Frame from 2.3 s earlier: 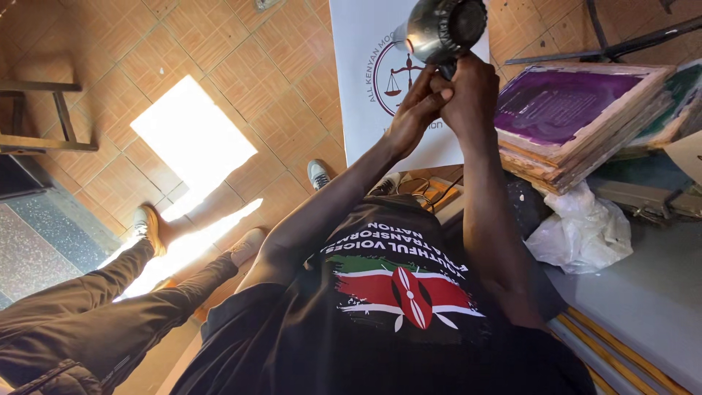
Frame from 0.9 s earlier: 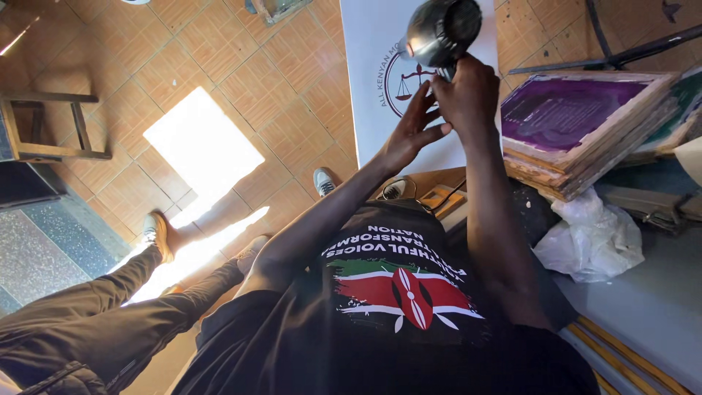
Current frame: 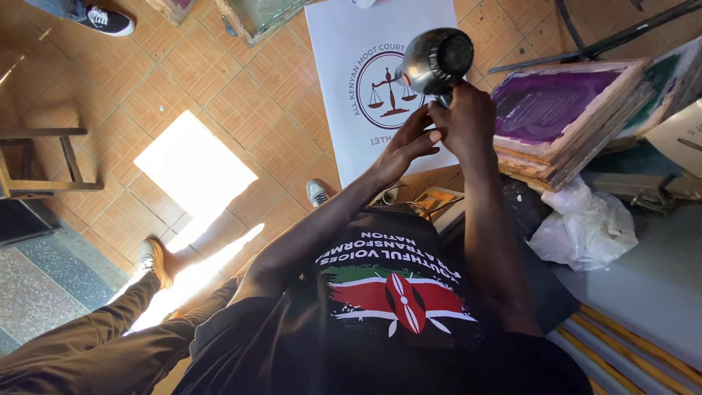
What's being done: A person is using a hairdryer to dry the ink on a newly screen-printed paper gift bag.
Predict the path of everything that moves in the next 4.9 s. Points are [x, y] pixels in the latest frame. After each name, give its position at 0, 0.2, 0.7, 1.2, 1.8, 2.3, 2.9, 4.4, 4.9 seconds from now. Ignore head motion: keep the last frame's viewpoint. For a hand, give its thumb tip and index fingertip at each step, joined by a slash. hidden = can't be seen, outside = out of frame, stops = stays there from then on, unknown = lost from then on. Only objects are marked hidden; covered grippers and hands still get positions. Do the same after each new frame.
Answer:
black hairdryer: [437, 61] [452, 76] [431, 97] [409, 64] [454, 78] [409, 86] [393, 92] [431, 93] [379, 45]
left hand: [437, 135]/[434, 101] [448, 146]/[445, 112] [444, 166]/[443, 124] [422, 143]/[401, 96] [459, 156]/[450, 103] [427, 164]/[417, 112] [419, 172]/[404, 114] [452, 183]/[434, 119] [411, 137]/[383, 74]
right hand: [433, 103]/[444, 103] [444, 118]/[458, 117] [431, 135]/[446, 137] [412, 102]/[420, 104] [453, 119]/[461, 118] [415, 122]/[423, 121] [398, 125]/[408, 126] [430, 124]/[446, 138] [386, 84]/[390, 85]

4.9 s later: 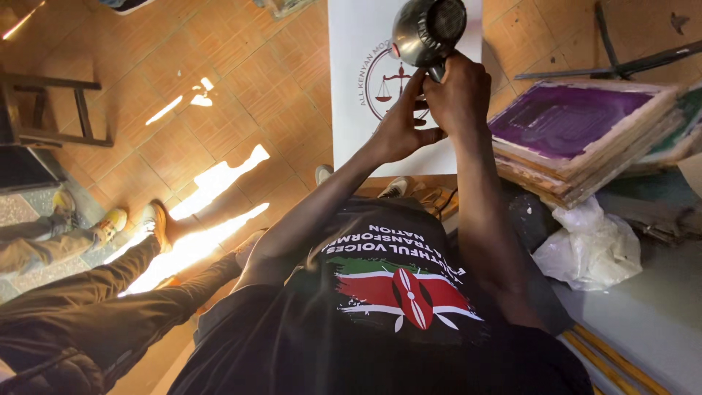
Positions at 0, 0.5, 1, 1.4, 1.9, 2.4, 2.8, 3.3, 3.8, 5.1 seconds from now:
black hairdryer: [429, 33] [428, 100] [438, 99] [428, 93] [438, 85] [464, 97] [443, 58] [392, 71] [478, 108] [506, 67]
left hand: [447, 133]/[427, 65] [451, 195]/[434, 127] [451, 189]/[438, 128] [440, 184]/[425, 124] [440, 179]/[424, 121] [447, 185]/[434, 133] [446, 157]/[433, 104] [418, 153]/[402, 102] [467, 197]/[472, 139] [489, 164]/[487, 96]
right hand: [429, 75]/[433, 77] [424, 128]/[455, 142] [431, 121]/[454, 145] [424, 122]/[445, 136] [429, 122]/[451, 133] [454, 134]/[470, 143] [435, 99]/[443, 94] [397, 107]/[416, 109] [467, 143]/[480, 150] [485, 107]/[493, 106]

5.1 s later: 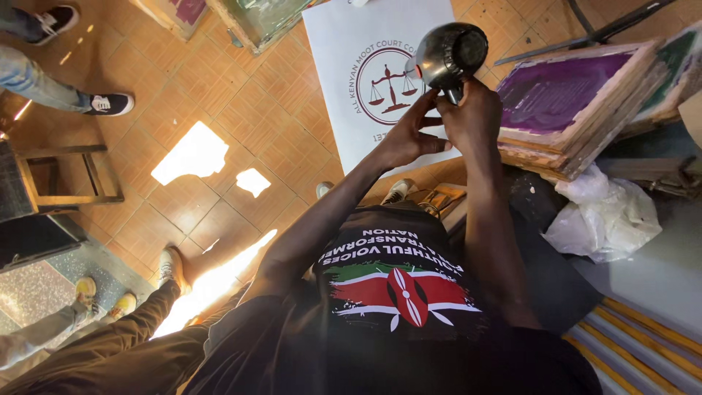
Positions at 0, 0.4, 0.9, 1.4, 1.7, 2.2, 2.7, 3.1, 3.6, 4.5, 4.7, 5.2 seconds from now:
black hairdryer: [451, 56] [442, 99] [402, 47] [446, 81] [411, 88] [434, 46] [386, 104] [407, 80] [492, 92] [538, 79] [507, 86] [424, 98]
left hand: [455, 150]/[442, 86] [439, 194]/[436, 131] [419, 129]/[410, 78] [447, 161]/[447, 106] [426, 174]/[409, 114] [446, 135]/[438, 79] [407, 176]/[385, 131] [417, 152]/[392, 107] [483, 130]/[472, 116] [536, 128]/[535, 98] [507, 146]/[508, 112] [446, 157]/[440, 116]
right hand: [442, 97]/[450, 94] [432, 137]/[446, 136] [406, 89]/[413, 75] [440, 123]/[452, 107] [411, 123]/[416, 99] [432, 91]/[438, 81] [377, 143]/[385, 147] [378, 124]/[388, 110] [451, 118]/[458, 104] [513, 116]/[520, 136] [473, 123]/[496, 128] [422, 138]/[438, 136]

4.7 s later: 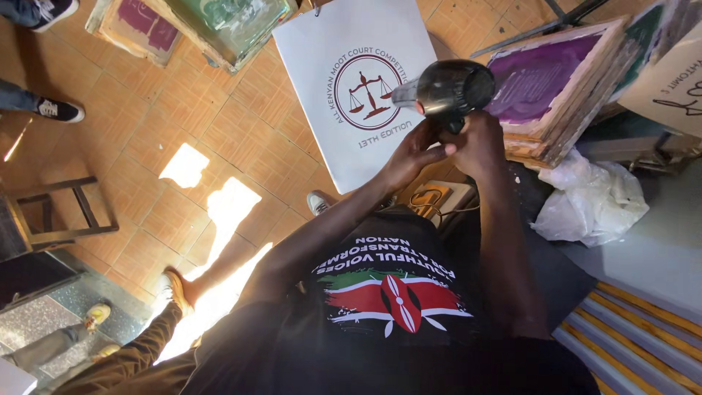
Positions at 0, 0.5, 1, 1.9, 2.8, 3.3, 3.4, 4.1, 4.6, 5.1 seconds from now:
black hairdryer: [452, 90] [374, 110] [401, 85] [361, 94] [324, 98] [397, 98] [402, 83] [310, 57] [351, 114] [389, 64]
left hand: [456, 150]/[455, 115] [398, 167]/[391, 126] [418, 149]/[415, 114] [396, 164]/[378, 111] [346, 170]/[331, 126] [401, 171]/[394, 125] [408, 159]/[399, 111] [318, 121]/[324, 89] [349, 181]/[367, 146] [377, 119]/[391, 97]
right hand: [425, 129]/[452, 131] [379, 148]/[396, 143] [400, 124]/[414, 124] [368, 129]/[384, 132] [339, 133]/[353, 134] [398, 139]/[412, 135] [403, 125]/[413, 120] [329, 99]/[334, 94] [353, 147]/[376, 149] [390, 104]/[396, 100]

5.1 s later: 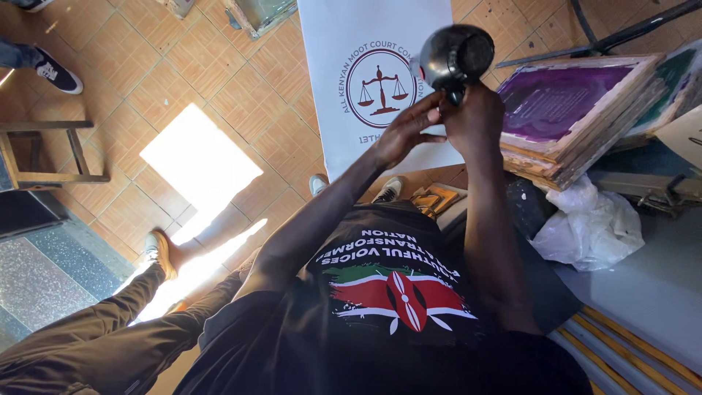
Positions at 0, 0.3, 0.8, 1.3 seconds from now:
black hairdryer: [455, 58] [404, 31] [401, 54] [424, 88]
left hand: [435, 114]/[448, 92] [403, 99]/[400, 63] [415, 129]/[405, 81] [435, 168]/[432, 113]
right hand: [446, 100]/[452, 97] [402, 76]/[409, 76] [401, 89]/[416, 96] [426, 130]/[437, 133]

